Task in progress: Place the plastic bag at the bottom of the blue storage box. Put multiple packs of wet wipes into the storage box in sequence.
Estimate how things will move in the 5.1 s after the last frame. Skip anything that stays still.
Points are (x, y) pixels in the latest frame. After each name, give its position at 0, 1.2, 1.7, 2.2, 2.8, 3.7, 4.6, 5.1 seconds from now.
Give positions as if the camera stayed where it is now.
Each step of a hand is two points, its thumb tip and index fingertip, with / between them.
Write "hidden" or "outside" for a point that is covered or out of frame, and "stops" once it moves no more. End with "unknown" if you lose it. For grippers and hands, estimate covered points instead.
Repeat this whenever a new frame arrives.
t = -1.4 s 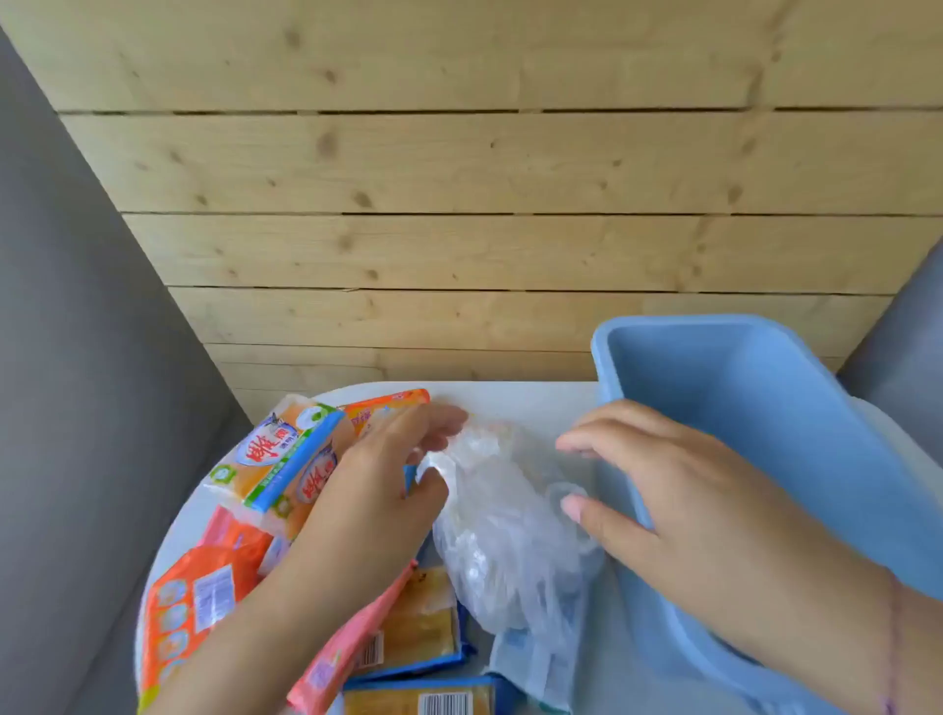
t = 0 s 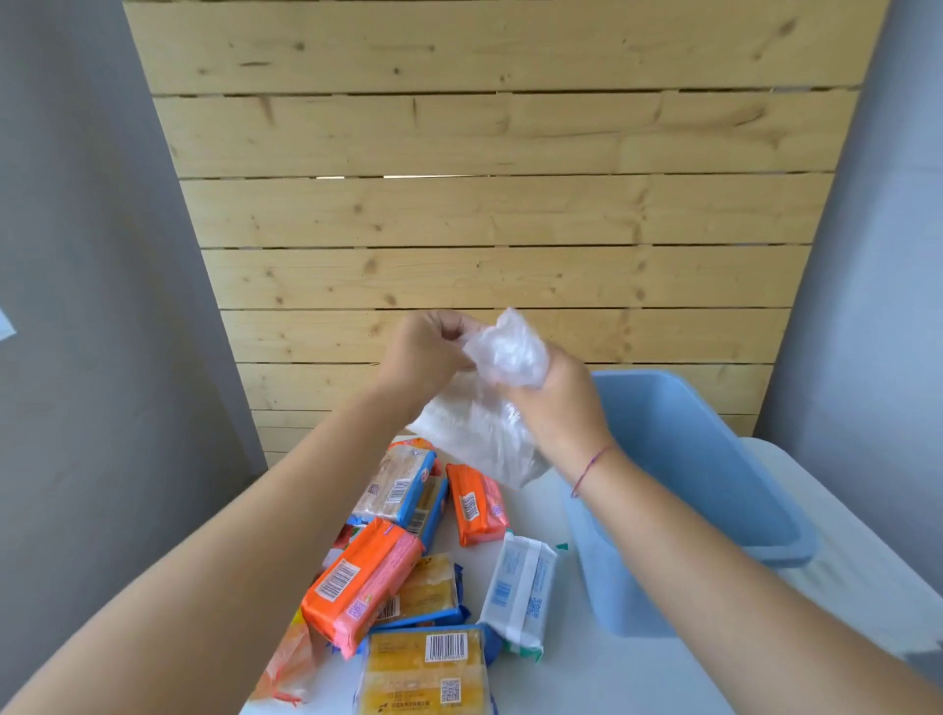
translucent white plastic bag: (486, 405) (613, 449) (604, 467) (596, 453) (618, 437) stops
green, blue and orange twin pack: (345, 462) (345, 462) (345, 462) (345, 462) (345, 462) (448, 379) (598, 509) (609, 502)
left hand: (469, 364)/(496, 349) (584, 477)/(577, 450) (585, 469)/(580, 440) (578, 465)/(589, 443) (376, 464)/(332, 420) (484, 399)/(445, 395) (582, 495)/(566, 443) (583, 492)/(564, 440)
right hand: (480, 370)/(495, 363) (633, 415)/(628, 414) (635, 526)/(590, 471) (633, 528)/(587, 484) (571, 421)/(554, 410) (450, 369)/(462, 361) (616, 536)/(588, 491) (626, 525)/(612, 478)

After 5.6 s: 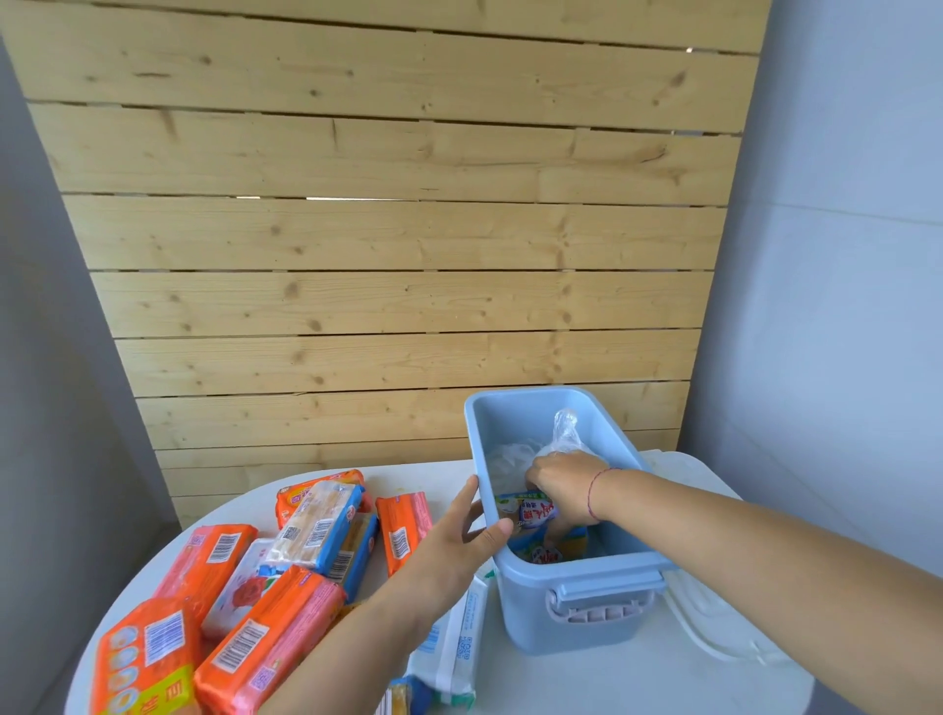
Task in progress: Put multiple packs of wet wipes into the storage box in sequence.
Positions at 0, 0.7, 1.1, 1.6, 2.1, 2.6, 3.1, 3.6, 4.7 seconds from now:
large orange and yellow pack: (146, 659) (146, 659) (159, 703) outside (431, 470) (546, 536) (539, 550) (519, 558) (519, 558)
yellow pack with blue edges: (401, 699) (401, 699) (401, 699) (401, 699) (401, 699) (401, 699) (401, 699) (401, 699) (592, 532)
orange and pink pack: (270, 640) (270, 640) (270, 640) (270, 640) (270, 640) (270, 640) (270, 640) (277, 637) (346, 627)
left hand: (513, 521)/(488, 467) (328, 592)/(281, 531) (213, 620)/(146, 609) (62, 672)/(35, 671) (449, 428)/(411, 425) (503, 505)/(496, 450) (499, 527)/(493, 460) (284, 661)/(257, 587) (419, 543)/(403, 490)
right hand: (539, 545)/(536, 492) (329, 581)/(341, 562) (329, 600)/(339, 550) (298, 594)/(305, 536) (437, 491)/(438, 420) (551, 567)/(534, 536) (523, 559)/(520, 544) (372, 689)/(362, 619) (565, 521)/(572, 533)

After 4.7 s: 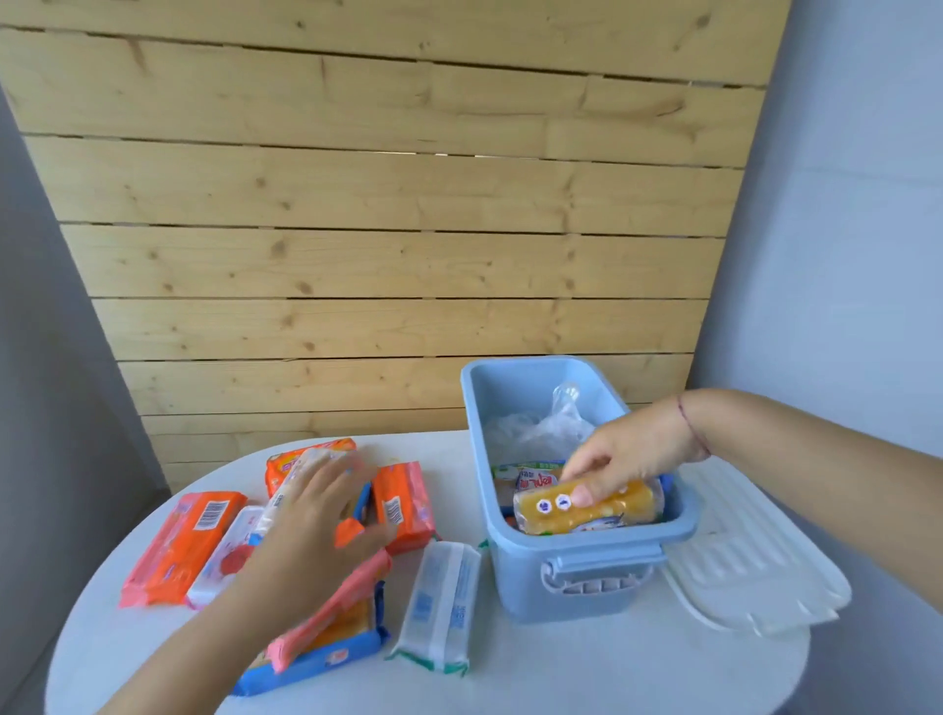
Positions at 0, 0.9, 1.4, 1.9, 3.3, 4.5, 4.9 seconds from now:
green, blue and orange twin pack: (530, 482) (544, 490) (547, 491) (548, 500) (536, 499) (545, 507) (545, 507)
large orange and yellow pack: (511, 520) (511, 520) (511, 520) (511, 520) (511, 520) (574, 564) (552, 559)
yellow pack with blue edges: (589, 504) (573, 539) (579, 539) (585, 543) (565, 547) (615, 536) (608, 519)
orange and pink pack: (336, 597) hidden hidden hidden hidden (306, 579) (306, 579)
left hand: (414, 513)/(398, 459) (521, 505)/(531, 449) (525, 517)/(557, 461) (535, 518)/(578, 473) (524, 490)/(541, 496) (566, 554)/(606, 551) (540, 514)/(549, 496)
right hand: (565, 492)/(572, 505) (569, 532)/(562, 548) (570, 525)/(558, 541) (572, 519)/(560, 537) (581, 568)/(525, 523) (586, 494)/(584, 445) (630, 522)/(643, 542)

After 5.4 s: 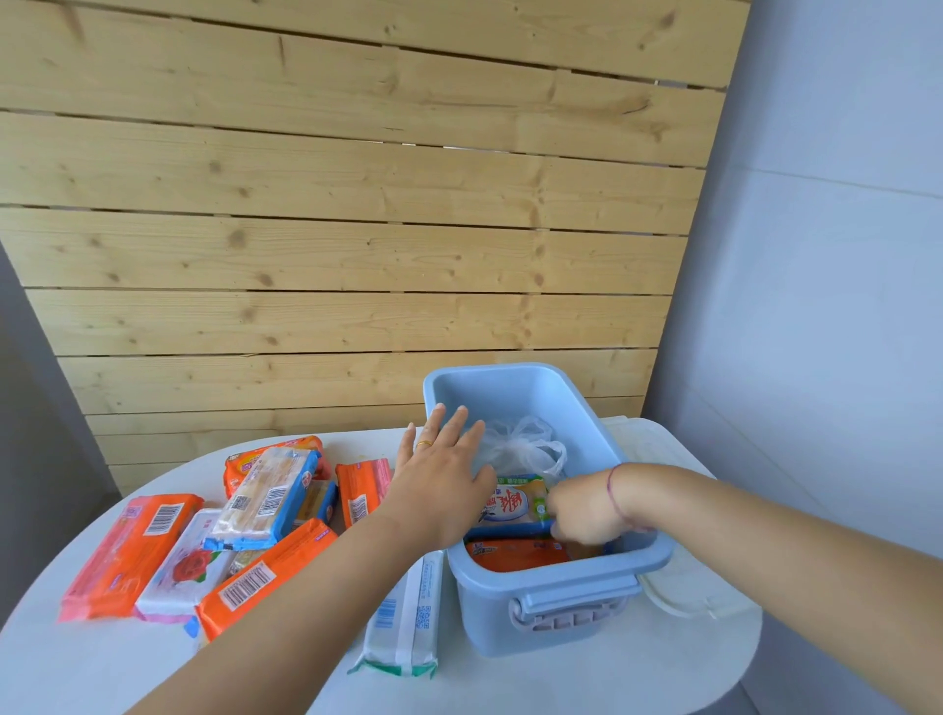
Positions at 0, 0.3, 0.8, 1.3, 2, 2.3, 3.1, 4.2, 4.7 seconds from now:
yellow pack with blue edges: (584, 547) (582, 542) (580, 534) (576, 520) stops
orange and pink pack: (265, 578) (265, 578) (265, 578) (265, 578) (259, 556) (473, 390) (483, 417) (474, 405) (474, 405)
pale beige pack with blue edge: (265, 497) (265, 497) (265, 497) (265, 497) (265, 497) (265, 497) (265, 497) (388, 362) (495, 406)
left hand: (485, 459)/(480, 412) (480, 458)/(482, 414) (480, 454)/(479, 407) (230, 494)/(238, 462) (277, 583)/(271, 482) (437, 454)/(419, 337) (472, 429)/(444, 380) (433, 351)/(418, 361) (461, 426)/(444, 404)

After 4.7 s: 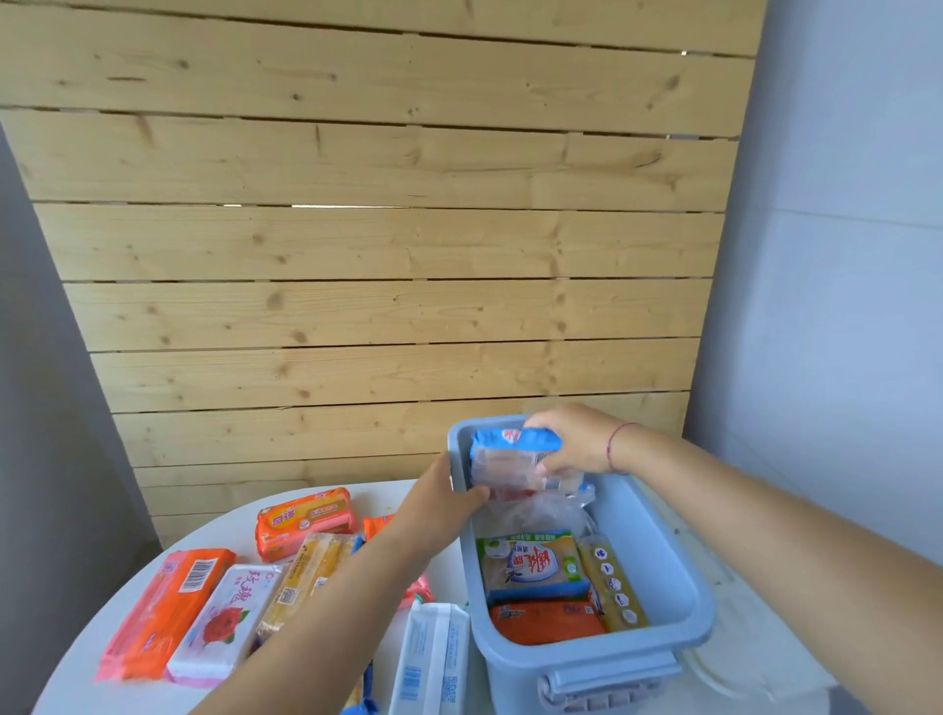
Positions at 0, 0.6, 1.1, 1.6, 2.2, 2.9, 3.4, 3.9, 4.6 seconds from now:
pale beige pack with blue edge: (519, 460) (516, 483) (519, 481) (487, 495) stops
yellow pack with blue edges: (359, 693) (359, 693) (359, 693) (359, 693) (279, 704) (498, 467) (538, 490) (511, 513) (466, 566)
left hand: (485, 481)/(468, 456) (477, 484)/(446, 445) (479, 481)/(452, 448) (331, 582)/(308, 549) outside/(261, 626) (478, 503)/(458, 422) (477, 485)/(456, 458) (477, 485)/(460, 458) (440, 684)/(398, 632)
right hand: (537, 468)/(533, 450) (524, 491)/(533, 451) (547, 475)/(555, 455) (367, 529)/(360, 485) outside/(322, 634) (511, 464)/(514, 426) (563, 487)/(552, 447) (525, 517)/(538, 476) (486, 486)/(498, 452)

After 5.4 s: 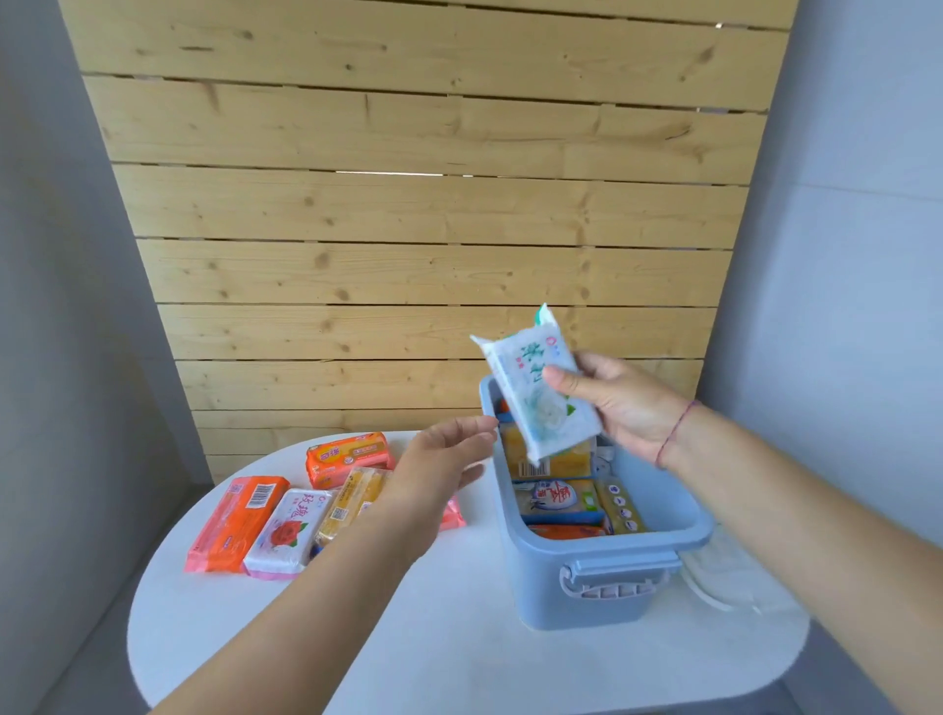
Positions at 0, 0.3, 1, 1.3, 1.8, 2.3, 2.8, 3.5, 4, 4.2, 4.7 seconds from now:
white pack with green ends: (539, 386) (567, 453) (556, 469) (545, 464) (564, 468) (531, 445) (531, 445) (531, 445) (531, 445) (531, 445) hidden
yellow pack with blue side: (351, 506) (351, 506) (351, 506) (351, 506) (383, 496) (376, 445) (569, 372) (560, 488) (560, 494) (563, 488) (568, 488)
white pack with red rose: (289, 532) (289, 532) (289, 532) (289, 532) (289, 532) (289, 532) (289, 532) (289, 532) (292, 526) (315, 527) (523, 403)
left hand: (487, 435)/(499, 426) (509, 449)/(499, 416) (504, 449)/(498, 416) (506, 447)/(496, 415) (403, 518)/(359, 484) (411, 447)/(366, 423) (558, 409)/(511, 359) (511, 467)/(510, 436) (321, 520)/(287, 502) (348, 509)/(297, 508) (516, 383)/(495, 377)
right hand: (541, 375)/(529, 366) (560, 460)/(551, 439) (549, 476)/(576, 405) (536, 480)/(565, 410) (550, 446)/(592, 406) (488, 409)/(493, 405) (569, 379)/(566, 342) (550, 492)/(557, 462) (557, 512)/(566, 468) (563, 481)/(576, 451) (566, 420)/(577, 446)

